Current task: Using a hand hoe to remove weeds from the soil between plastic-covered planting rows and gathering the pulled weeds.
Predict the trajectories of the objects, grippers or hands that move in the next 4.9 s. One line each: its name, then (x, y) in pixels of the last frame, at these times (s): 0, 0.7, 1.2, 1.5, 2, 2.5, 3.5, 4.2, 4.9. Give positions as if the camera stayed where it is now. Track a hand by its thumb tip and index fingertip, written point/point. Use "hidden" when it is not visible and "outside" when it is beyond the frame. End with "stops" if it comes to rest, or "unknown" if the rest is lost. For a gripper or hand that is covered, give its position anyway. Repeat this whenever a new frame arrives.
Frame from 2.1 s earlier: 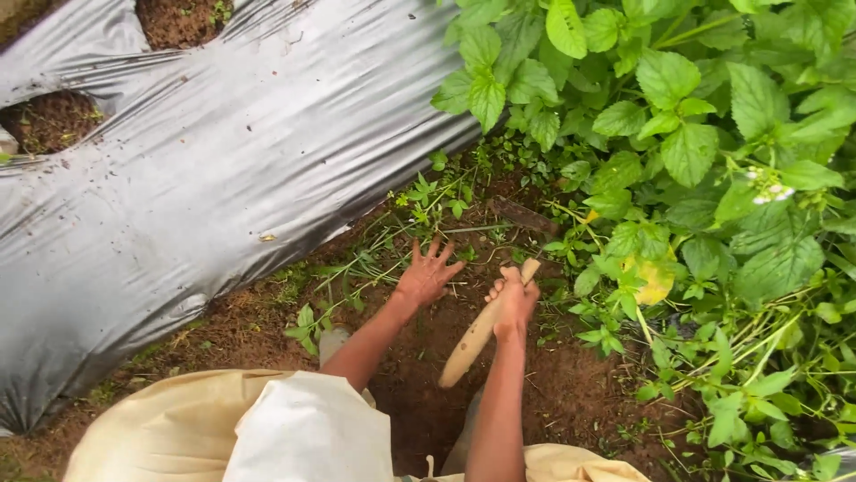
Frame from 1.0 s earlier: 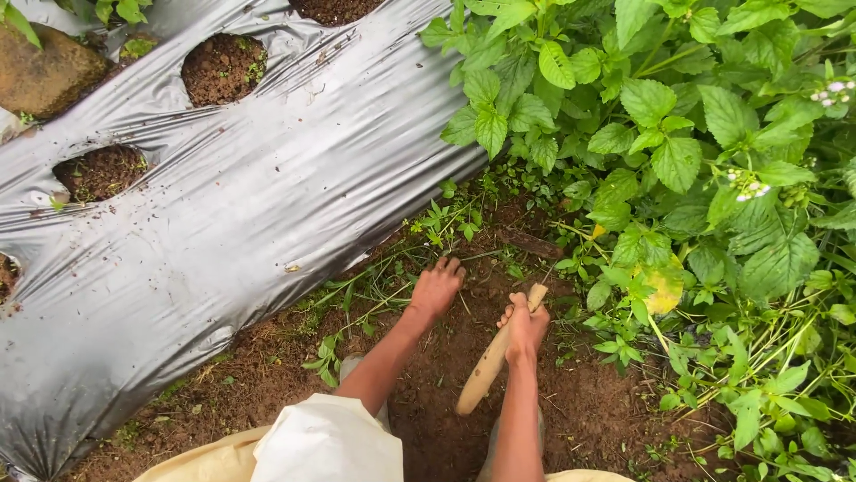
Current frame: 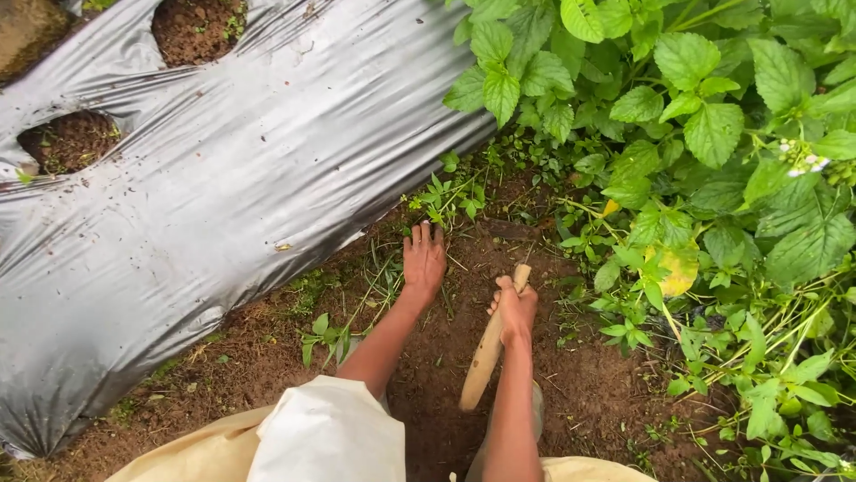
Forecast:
hand hoe with wooden handle: (506, 305) (510, 307) (515, 306) (513, 294) (512, 301) (502, 304) (512, 293) (520, 277) (510, 281)
bunch of pulled weeds: (377, 292) (379, 304) (371, 271) (374, 283) (392, 267) (407, 262) (417, 245) (405, 248) (409, 257)
left hand: (440, 248)/(438, 230) (441, 284)/(407, 247) (436, 254)/(449, 239) (423, 292)/(425, 244) (372, 297)/(362, 294) (387, 274)/(364, 268) (470, 253)/(451, 251) (460, 255)/(452, 256) (474, 259)/(457, 229)
right hand: (499, 280)/(499, 287) (506, 277)/(506, 283) (514, 276)/(515, 283) (511, 264)/(513, 272) (508, 270)/(508, 277) (500, 271)/(500, 277) (519, 264)/(512, 269) (530, 247)/(522, 256) (521, 256)/(514, 263)

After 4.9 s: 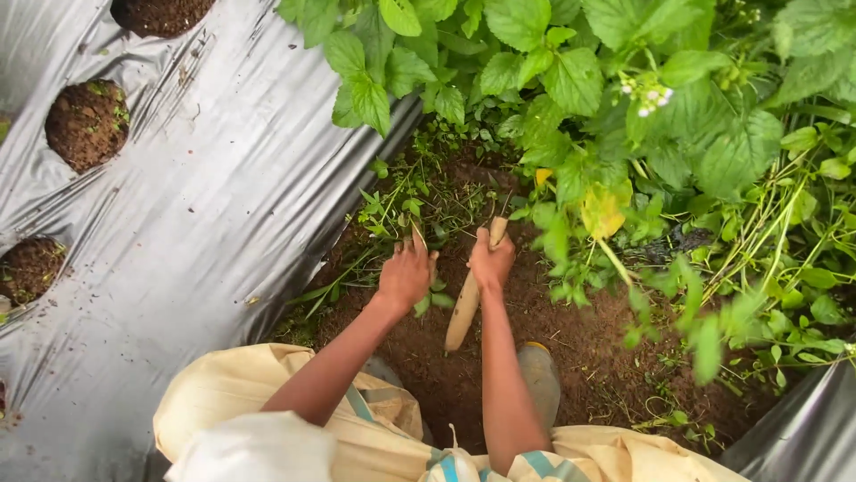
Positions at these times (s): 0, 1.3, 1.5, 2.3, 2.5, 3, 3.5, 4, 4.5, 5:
hand hoe with wooden handle: (481, 261) (499, 268) (501, 268) (495, 271) (507, 271) (499, 253) (460, 253) (468, 273) (500, 253) (517, 269)
bunch of pulled weeds: (374, 270) (398, 271) (383, 266) (393, 275) (394, 272) (394, 272) (394, 272) (399, 266) (398, 268) (412, 278)
left hand: (437, 253)/(414, 228) (422, 278)/(438, 258) (410, 258)/(427, 237) (401, 267)/(391, 251) (408, 285)/(382, 252) (421, 193)/(402, 156) (396, 221)/(396, 224) (402, 257)/(399, 259) (370, 287)/(364, 291) (439, 273)/(463, 232)
right hand: (484, 234)/(480, 242) (491, 238)/(492, 248) (492, 240)/(493, 249) (485, 247)/(484, 257) (495, 247)/(496, 257) (496, 232)/(492, 233) (456, 231)/(455, 234) (458, 256)/(460, 257) (492, 237)/(495, 237) (509, 248)/(507, 251)

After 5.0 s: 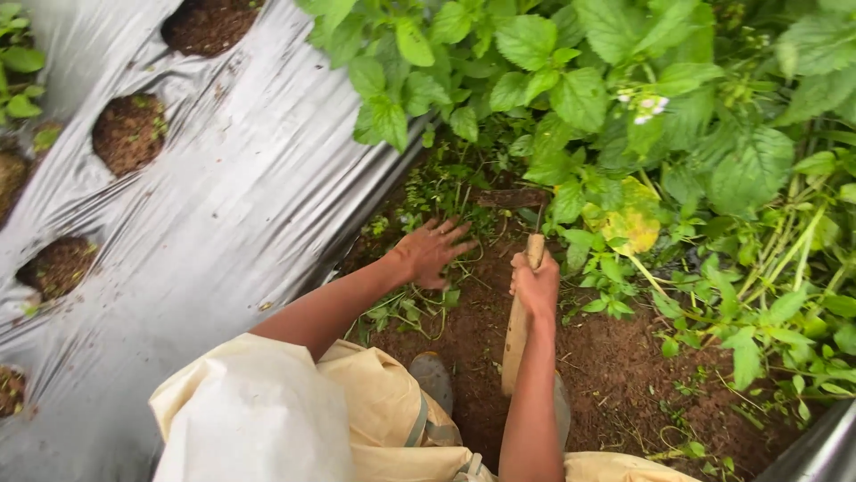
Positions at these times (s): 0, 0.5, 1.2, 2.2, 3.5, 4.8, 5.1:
hand hoe with wooden handle: (526, 281) (522, 285) (518, 285) (496, 274) (490, 273) (492, 266) (515, 240)
bunch of pulled weeds: (421, 288) (411, 285) (409, 290) (406, 302) stops
left hand: (448, 283)/(473, 244) (415, 252)/(415, 253) (424, 234)/(435, 234) (431, 266)/(424, 219) (457, 272)/(467, 259) (445, 272)/(451, 263) (442, 273)/(448, 266)
right hand: (517, 260)/(516, 264) (512, 265)/(513, 267) (504, 267)/(505, 268) (501, 245)/(502, 249) (503, 246)/(502, 253) (490, 238)/(494, 240) (510, 219)/(515, 221)

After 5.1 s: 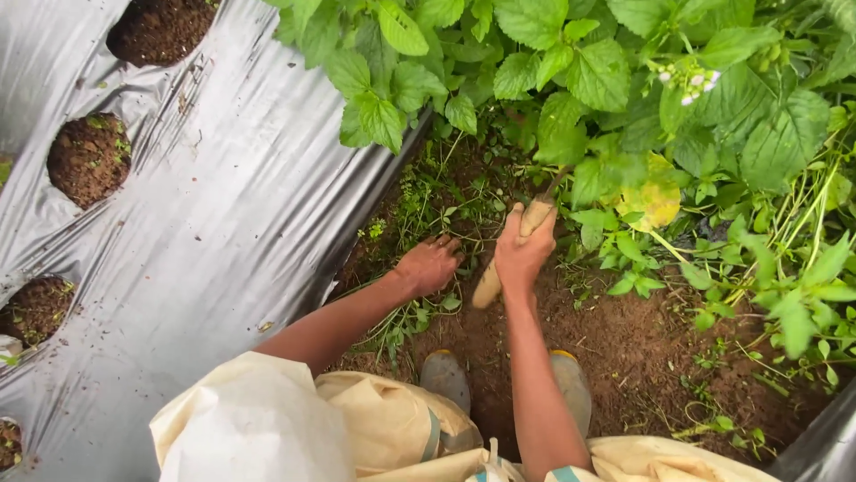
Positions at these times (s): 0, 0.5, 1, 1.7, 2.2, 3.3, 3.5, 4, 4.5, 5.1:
hand hoe with wooden handle: (522, 232) (521, 245) (508, 260) (516, 251) (500, 261) (498, 262) (498, 267) (476, 257) (486, 257) (491, 260)
right hand: (514, 210)/(520, 211) (517, 220)/(524, 218) (502, 234)/(508, 236) (518, 219)/(520, 220) (496, 232)/(496, 241) (499, 216)/(493, 237) (497, 225)/(493, 242) (476, 214)/(474, 236) (481, 215)/(477, 233) (486, 219)/(494, 226)

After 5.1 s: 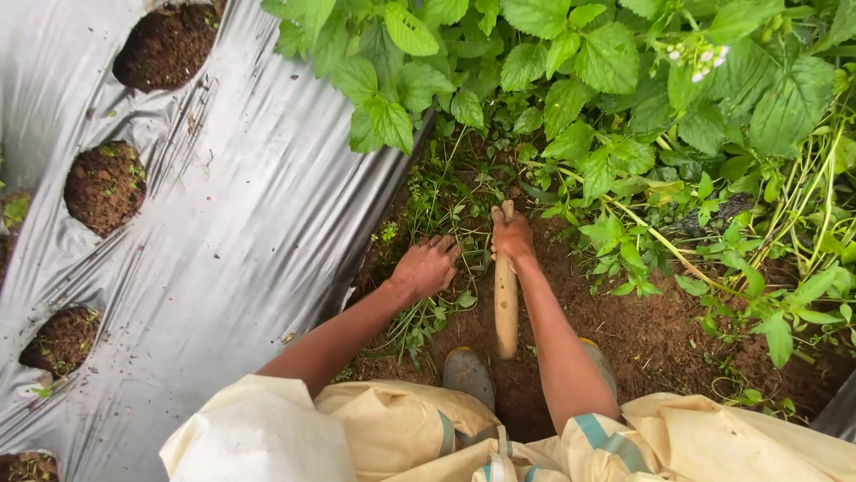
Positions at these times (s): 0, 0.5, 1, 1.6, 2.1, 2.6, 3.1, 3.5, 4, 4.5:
hand hoe with wooden handle: (506, 252) (512, 282) (510, 290) (538, 257) (535, 276) (532, 242) (530, 253) (538, 251) (519, 280) (507, 274)
left hand: (450, 266)/(456, 251) (451, 263)/(458, 246) (456, 235)/(455, 219) (489, 246)/(493, 229) (459, 243)/(467, 228) (471, 266)/(473, 256) (469, 265)/(471, 252) (464, 275)/(466, 260) (452, 288)/(455, 268) (456, 275)/(455, 251)
right hand: (497, 212)/(505, 219) (499, 243)/(506, 248) (500, 253)/(504, 261) (540, 217)/(536, 226) (534, 245)/(546, 244) (531, 216)/(535, 215) (518, 229)/(533, 223) (537, 213)/(531, 221) (516, 248)/(512, 258) (502, 241)/(500, 249)

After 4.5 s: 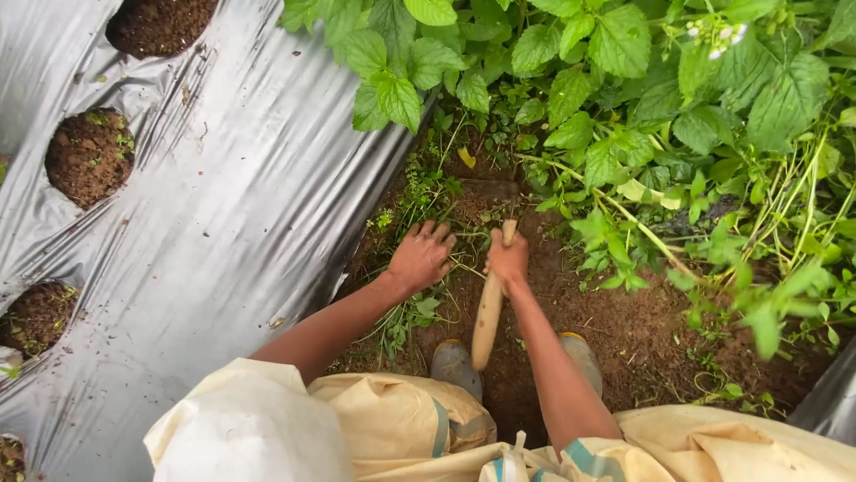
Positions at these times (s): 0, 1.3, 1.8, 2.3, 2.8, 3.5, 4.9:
hand hoe with wooden handle: (499, 265) (503, 309) (549, 282) (510, 301) (534, 287) (553, 285) (579, 332)
bunch of pulled weeds: (409, 303) (408, 305) (427, 292) (418, 282) (431, 283) (425, 295) (425, 295)
long leafy weed stalk: (642, 230) (642, 230) (642, 230) (642, 230) (642, 230) (642, 230) (566, 262)
left hand: (448, 265)/(448, 241) (458, 291)/(457, 259) (423, 324)/(412, 249) (408, 274)/(411, 241) (436, 265)/(419, 225) (485, 251)/(469, 194) (508, 210)/(531, 196)
right hand: (495, 233)/(492, 240) (487, 282)/(488, 288) (552, 245)/(550, 254) (525, 267)/(521, 274) (549, 249)/(544, 258) (507, 276)/(519, 256) (581, 287)/(578, 299)

